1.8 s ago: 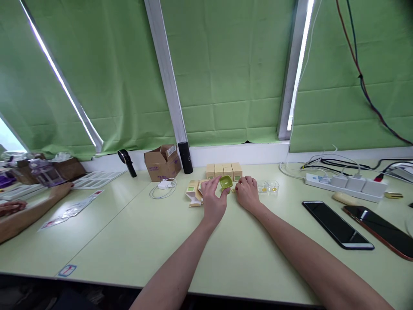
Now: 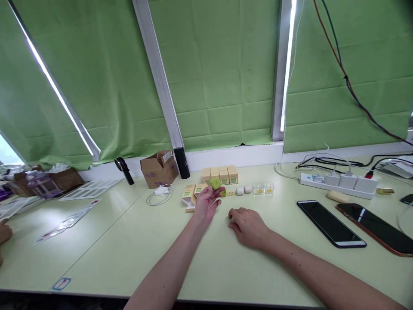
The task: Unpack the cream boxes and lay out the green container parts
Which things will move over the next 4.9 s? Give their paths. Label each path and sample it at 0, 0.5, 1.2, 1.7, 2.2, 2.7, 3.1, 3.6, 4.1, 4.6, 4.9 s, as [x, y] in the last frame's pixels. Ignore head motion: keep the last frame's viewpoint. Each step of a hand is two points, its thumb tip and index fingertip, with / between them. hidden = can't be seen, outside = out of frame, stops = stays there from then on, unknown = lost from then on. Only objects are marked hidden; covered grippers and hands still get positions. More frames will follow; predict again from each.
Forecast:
green square plastic lid: [216, 183] [212, 179] [214, 191] [214, 192] hidden hidden hidden hidden [213, 193] stops
left hand: [214, 186]/[214, 190] [212, 182]/[214, 184] [214, 192]/[213, 197] [210, 193]/[210, 198] [222, 197]/[220, 186] [223, 196]/[220, 194] [216, 198]/[216, 196] [213, 196]/[217, 192] [206, 179]/[208, 172] [224, 210]/[226, 212] [222, 213]/[224, 216]
right hand: [233, 223]/[232, 221] [234, 223]/[232, 221] [233, 223]/[231, 221] [234, 223]/[232, 221] [233, 223]/[231, 221] [233, 223]/[231, 220] [233, 223]/[231, 221] [233, 223]/[231, 221] [233, 224]/[231, 221] [241, 210]/[236, 213] [240, 203]/[236, 201]

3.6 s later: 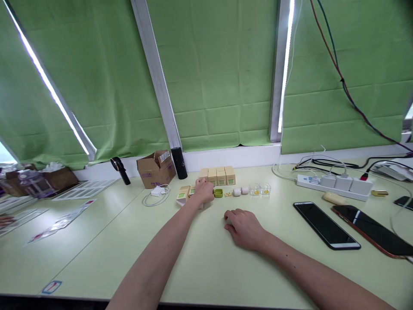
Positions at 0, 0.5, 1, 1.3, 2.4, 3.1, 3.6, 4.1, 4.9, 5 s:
cream carton with green label: [230, 176] [230, 176] [230, 176] [230, 176] [229, 176] [230, 189] [231, 208] [231, 208] [235, 208] [235, 208]
left hand: [210, 197]/[214, 193] [203, 180]/[205, 173] [220, 211]/[223, 213] [219, 214]/[221, 218] [220, 217]/[222, 218] [218, 209]/[221, 210] [222, 213]/[226, 199] [223, 215]/[227, 202] [221, 216]/[228, 215] [222, 215]/[228, 216]
right hand: [229, 225]/[227, 222] [229, 225]/[227, 222] [237, 212]/[233, 214] [237, 204]/[233, 202] [235, 180]/[232, 176] [236, 190]/[238, 179] [239, 216]/[241, 197] [239, 217]/[241, 204] [248, 212]/[243, 200] [249, 213]/[243, 198]

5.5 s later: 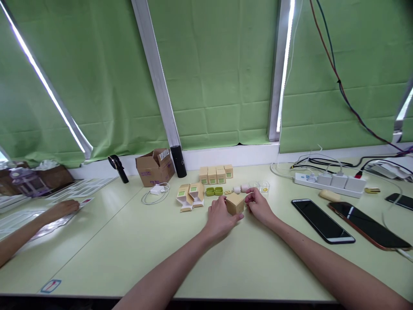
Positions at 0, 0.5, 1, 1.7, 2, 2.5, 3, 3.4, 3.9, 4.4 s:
cream carton with green label: [235, 203] [233, 202] [231, 194] [235, 199] [235, 198] [236, 199] [236, 199] [237, 201] [237, 200] [231, 198]
left hand: [242, 216]/[228, 202] [237, 210]/[229, 199] [225, 199]/[228, 193] [230, 204]/[235, 195] [231, 205]/[233, 193] [230, 206]/[234, 193] [231, 207]/[235, 194] [232, 207]/[237, 194] [231, 207]/[236, 195] [231, 206]/[228, 190]
right hand: [251, 206]/[247, 194] [245, 198]/[244, 198] [243, 199]/[244, 186] [238, 208]/[236, 190] [240, 206]/[239, 190] [240, 206]/[239, 190] [240, 206]/[239, 190] [241, 209]/[238, 190] [241, 208]/[238, 190] [250, 191]/[253, 180]

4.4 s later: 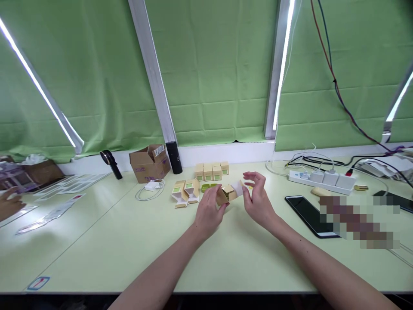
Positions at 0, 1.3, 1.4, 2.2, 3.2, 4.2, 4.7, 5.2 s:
cream carton with green label: [226, 195] [226, 194] [226, 194] [224, 195] [224, 193] [213, 185] [212, 183] [213, 187]
clear cream jar with green lid: hidden [224, 195] [225, 195] [226, 195] [230, 193] [237, 198] [232, 206] [232, 207]
left hand: [226, 203]/[223, 186] [225, 203]/[223, 183] [225, 203]/[223, 183] [222, 202]/[222, 183] [224, 201]/[225, 183] [214, 187]/[205, 175] [204, 184]/[207, 181] [210, 187]/[216, 185]
right hand: [245, 187]/[248, 176] [246, 189]/[239, 182] [243, 191]/[236, 183] [237, 198]/[230, 191] [236, 188]/[237, 192] [238, 186]/[241, 191] [235, 197]/[235, 200] [230, 194]/[230, 190]

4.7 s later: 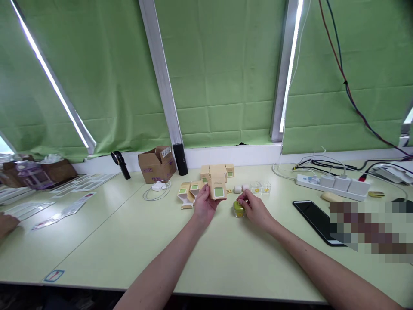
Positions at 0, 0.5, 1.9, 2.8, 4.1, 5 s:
cream carton with green label: [218, 185] [220, 189] [235, 187] [233, 189] [234, 190] [235, 192]
left hand: [210, 186]/[213, 183] [217, 189]/[223, 187] [232, 201]/[228, 187] [231, 201]/[227, 188] [230, 215]/[228, 187] [227, 200]/[231, 188]
right hand: [241, 199]/[241, 203] [237, 196]/[236, 192] [239, 190]/[239, 190] [238, 193]/[239, 190] [240, 188]/[241, 192] [241, 188]/[243, 193]

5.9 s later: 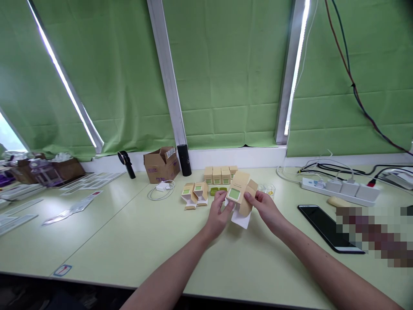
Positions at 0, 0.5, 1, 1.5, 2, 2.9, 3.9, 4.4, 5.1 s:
cream carton with green label: [241, 195] [245, 197] [240, 194] [236, 192] [218, 176] [199, 218] [198, 215] stops
left hand: [234, 201]/[237, 194] [228, 195]/[236, 197] [231, 196]/[227, 199] [219, 196]/[227, 199] [208, 186]/[205, 190] [192, 215]/[185, 225] [191, 205]/[187, 208] [244, 219]/[243, 197] [242, 217]/[243, 202]
right hand: [245, 192]/[241, 196] [248, 192]/[246, 189] [247, 190]/[244, 193] [255, 187]/[252, 191] [253, 191]/[252, 194] [252, 191]/[250, 195] [252, 194]/[250, 195] [256, 203]/[250, 195] [253, 202]/[250, 195]

